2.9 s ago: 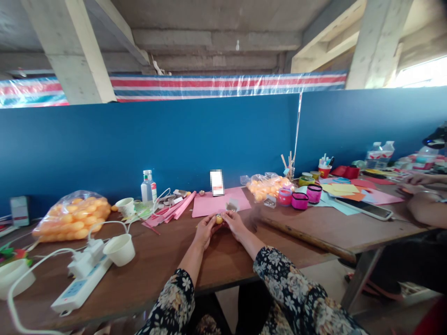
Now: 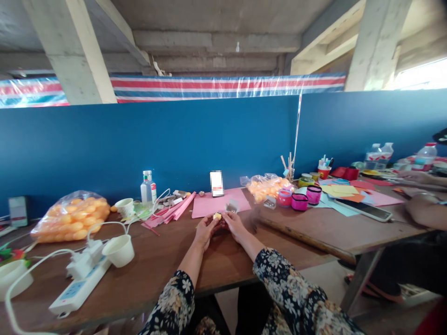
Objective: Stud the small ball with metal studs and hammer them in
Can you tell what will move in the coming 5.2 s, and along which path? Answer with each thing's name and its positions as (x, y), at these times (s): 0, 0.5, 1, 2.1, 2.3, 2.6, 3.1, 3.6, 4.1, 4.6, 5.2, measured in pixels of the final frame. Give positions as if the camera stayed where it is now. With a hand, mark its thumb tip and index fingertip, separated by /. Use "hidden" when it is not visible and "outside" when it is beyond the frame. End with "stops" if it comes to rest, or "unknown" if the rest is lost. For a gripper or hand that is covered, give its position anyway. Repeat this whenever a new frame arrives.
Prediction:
right hand: (223, 213)/(220, 216) (222, 214)/(220, 215) (221, 216)/(219, 216) (219, 217)/(217, 215) (220, 215)/(216, 215) (220, 216)/(218, 215) (220, 215)/(217, 215) (220, 216)/(219, 215) (219, 217)/(218, 217) (219, 217)/(218, 215) (228, 205)/(227, 205)

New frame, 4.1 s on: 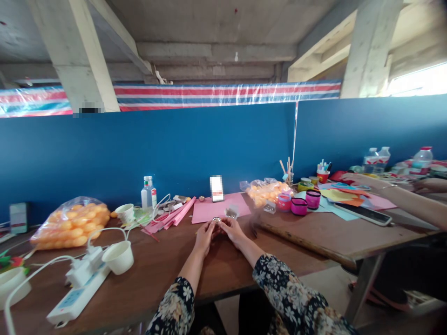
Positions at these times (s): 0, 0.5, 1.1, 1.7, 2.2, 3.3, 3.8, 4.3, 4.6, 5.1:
right hand: (219, 222)/(218, 222) (219, 222)/(218, 220) (228, 210)/(227, 209) (241, 211)/(239, 210) (232, 214)/(233, 213) (230, 217)/(229, 213) (230, 216)/(230, 215) (229, 211)/(230, 214) (222, 211)/(222, 213) (222, 220)/(223, 221)

